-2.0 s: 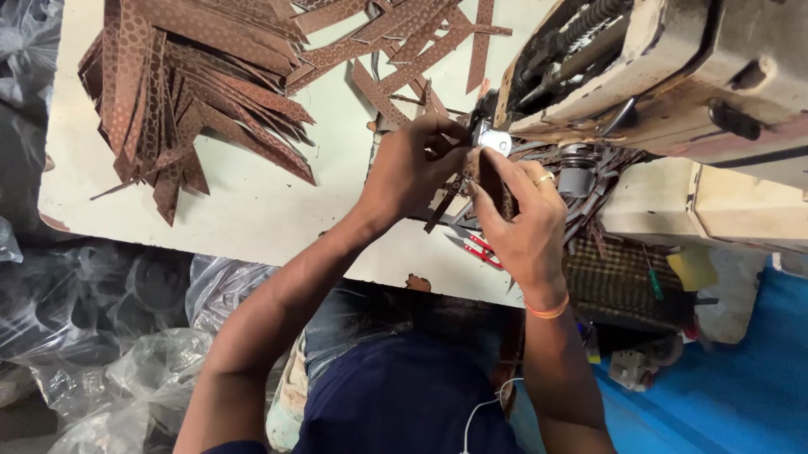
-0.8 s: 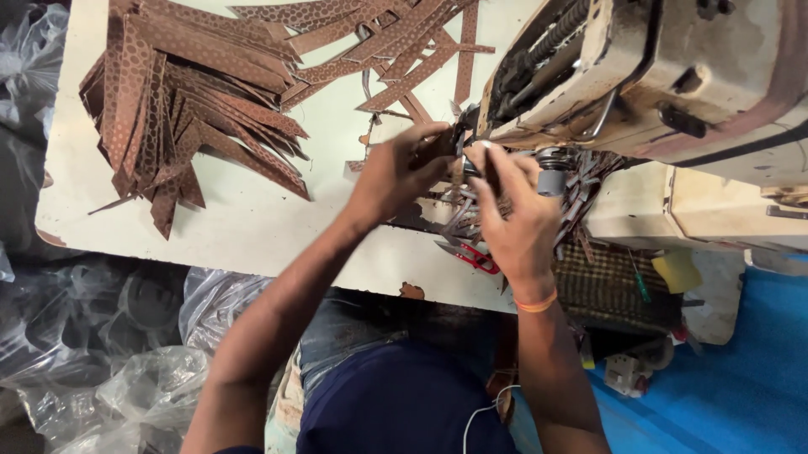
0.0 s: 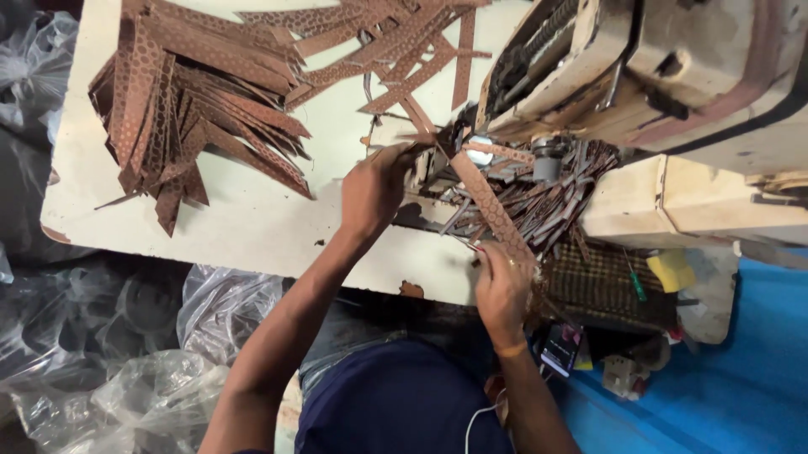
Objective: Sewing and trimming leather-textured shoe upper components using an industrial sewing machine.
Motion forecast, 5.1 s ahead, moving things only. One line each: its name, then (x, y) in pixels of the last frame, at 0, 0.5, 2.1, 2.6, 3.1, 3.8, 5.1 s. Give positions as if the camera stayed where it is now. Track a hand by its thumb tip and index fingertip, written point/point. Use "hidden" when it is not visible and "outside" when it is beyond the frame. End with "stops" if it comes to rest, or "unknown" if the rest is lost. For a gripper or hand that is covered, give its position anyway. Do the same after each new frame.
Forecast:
red-handled thread snips: (475, 248) (420, 203) (437, 239) (437, 233) (437, 233) (437, 233) (425, 233)
brown V-shaped textured leather upper: (465, 170) (465, 170) (430, 102) (433, 98) (433, 93) (404, 97) hidden
thin brown leather strip: (497, 151) (497, 151) (450, 150) (450, 168) (456, 164) hidden hidden
thin brown leather strip with grey backing: hidden hidden hidden hidden hidden (540, 195) (374, 243)
left hand: (407, 160)/(409, 147) (373, 190)/(376, 185) (449, 161)/(444, 131) (427, 135)/(437, 132) (448, 118)/(452, 146) (413, 180)/(427, 191) (374, 246)/(374, 249)
right hand: (479, 257)/(481, 247) (437, 189)/(414, 208) (436, 244)/(444, 232) unknown

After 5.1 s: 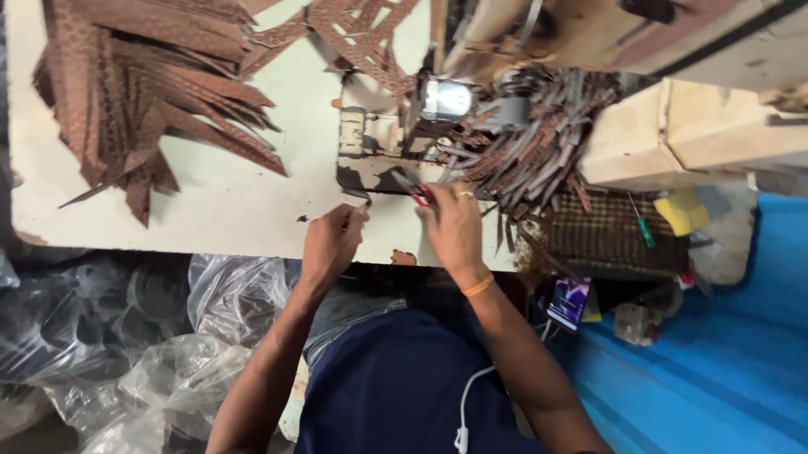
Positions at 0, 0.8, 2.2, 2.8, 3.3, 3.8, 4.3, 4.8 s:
red-handled thread snips: (417, 192) (403, 230) (405, 232) (421, 229) (461, 219) stops
thin brown leather strip with grey backing: (362, 206) (395, 205) (394, 210) (394, 214) (394, 212) (395, 212) (395, 211) (385, 216)
left hand: (361, 208)/(363, 212) (381, 222)/(373, 237) stops
right hand: (419, 208)/(430, 188) (415, 233)/(423, 232) (417, 235)/(422, 237) (424, 233)/(430, 235) (465, 221)/(473, 219) (426, 196)/(427, 199) (409, 200)/(411, 198) (388, 209)/(395, 202)

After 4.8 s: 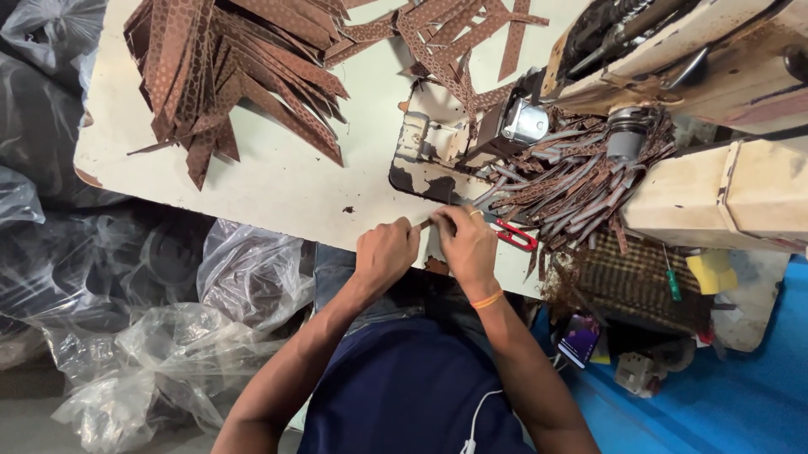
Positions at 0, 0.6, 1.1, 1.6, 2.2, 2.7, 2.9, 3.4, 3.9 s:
brown V-shaped textured leather upper: hidden hidden hidden outside (424, 199) (453, 246) (444, 251) (430, 256) (468, 249)
thin brown leather strip with grey backing: (427, 223) (432, 214) (410, 231) (435, 203) (515, 210) (460, 264) (478, 270) (470, 235) (462, 225)
left hand: (416, 226)/(404, 240) (415, 224)/(403, 237) (403, 225)/(403, 242) outside (393, 189)/(407, 190) (442, 243)/(442, 246) (428, 240)/(430, 240) (408, 243)/(415, 250) (443, 243)/(451, 232)
right hand: (433, 217)/(440, 211) (440, 213)/(447, 203) (421, 237)/(411, 224) (440, 234)/(432, 233) (507, 220)/(505, 209) (467, 245)/(470, 235) (495, 237)/(491, 232) (476, 247)/(465, 240) (464, 258)/(452, 252)

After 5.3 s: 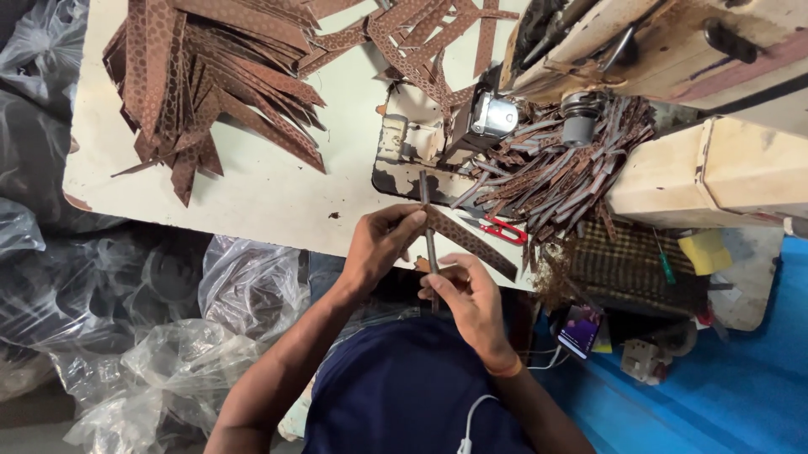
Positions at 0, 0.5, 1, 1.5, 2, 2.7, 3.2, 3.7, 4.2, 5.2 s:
brown V-shaped textured leather upper: (442, 223) (461, 258) (460, 265) (459, 266) (464, 271) (460, 267) (459, 246) (458, 252) (474, 228) (486, 131)
thin brown leather strip with grey backing: (429, 233) (454, 237) (456, 242) (458, 238) (460, 236) (456, 233) (449, 215) (449, 221) (464, 204) (447, 149)
left hand: (419, 217)/(427, 214) (440, 250)/(451, 244) (442, 268)/(447, 252) (441, 271)/(446, 253) (442, 264)/(439, 258) (448, 262)/(439, 255) (442, 239)/(434, 228) (443, 236)/(430, 219) (463, 214)/(459, 200) (469, 116)/(454, 103)
right hand: (437, 277)/(431, 263) (455, 252)/(452, 244) (463, 244)/(460, 234) (459, 245)/(464, 241) (464, 228)/(477, 224) (465, 225)/(473, 220) (450, 255)/(455, 230) (444, 260)/(454, 221) (459, 230)/(476, 187) (470, 144)/(483, 97)

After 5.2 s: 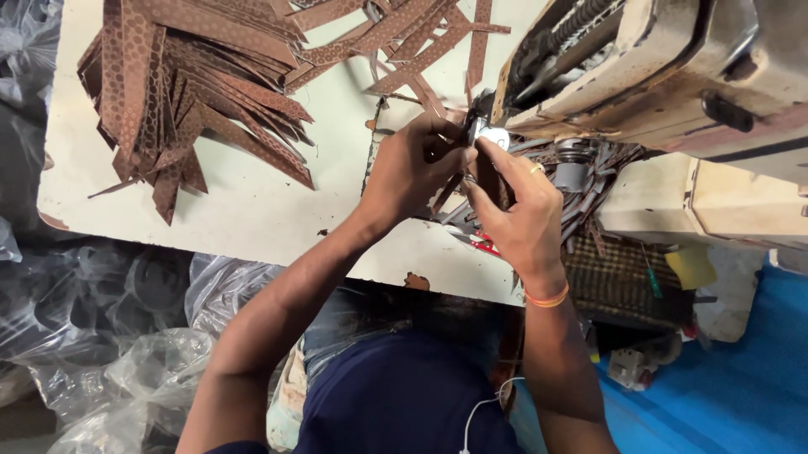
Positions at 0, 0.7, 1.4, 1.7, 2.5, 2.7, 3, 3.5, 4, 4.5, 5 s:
red-handled thread snips: (482, 245) (482, 245) (482, 245) (487, 259) (476, 277) (434, 231) (435, 221) (456, 238) (465, 230) stops
brown V-shaped textured leather upper: (485, 170) (489, 146) (470, 167) (477, 169) (477, 169) (477, 169) (477, 169) (477, 169) (471, 150) (446, 126) (440, 99)
thin brown leather strip with grey backing: (447, 192) (458, 191) (517, 154) (517, 154) (517, 154) (517, 154) (517, 154) (517, 154) (473, 216) (462, 169) (460, 156)
left hand: (467, 153)/(452, 136) (461, 149)/(463, 113) (467, 181)/(453, 135) (432, 174)/(412, 132) (396, 187)/(398, 169) (390, 187)/(393, 169) (389, 190)/(394, 172) (302, 76)/(296, 32) (456, 178)/(467, 153) (460, 178)/(465, 146) (463, 163)/(456, 126)
right hand: (469, 184)/(483, 139) (480, 168)/(498, 129) (482, 267)/(494, 248) (502, 264)/(507, 256) (483, 259)/(468, 265) (443, 200)/(428, 230) (439, 190)/(422, 218) (446, 242)/(452, 244) (500, 203)/(503, 166) (494, 208)/(497, 151) (696, 229)/(709, 212)

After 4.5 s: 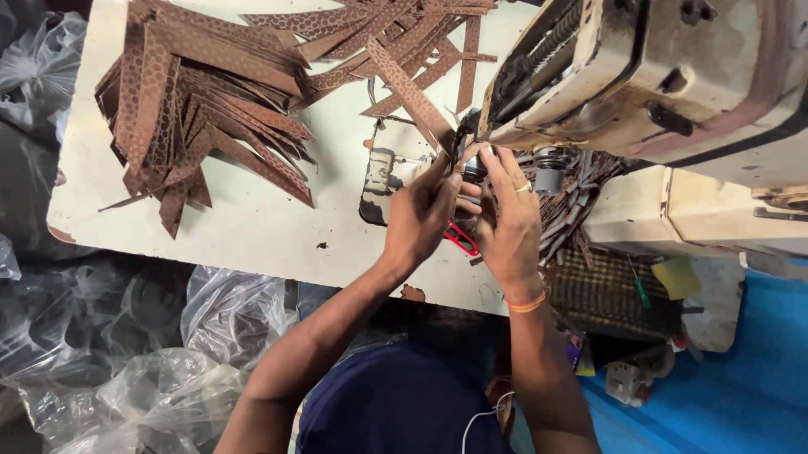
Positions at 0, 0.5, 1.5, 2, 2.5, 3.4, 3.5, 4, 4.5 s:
red-handled thread snips: (460, 238) (460, 238) (460, 238) (460, 238) (460, 238) (458, 264) (444, 287) (440, 288) (433, 287)
brown V-shaped textured leather upper: (442, 134) (437, 111) (420, 102) (402, 128) stops
thin brown leather strip: hidden hidden hidden (547, 191) (439, 268) (433, 266) (437, 262) stops
left hand: (456, 180)/(460, 151) (458, 165)/(452, 134) (417, 87)/(427, 97) (448, 232)/(453, 239) (415, 267)/(428, 254) (393, 296)/(406, 273) stops
right hand: (487, 207)/(488, 153) (668, 218)/(677, 201) (623, 218)/(626, 209) (539, 196)/(553, 198) (444, 270)/(448, 260) (457, 277)/(462, 275) (444, 290)/(450, 288) (443, 296)/(450, 298) (448, 292)/(451, 295)

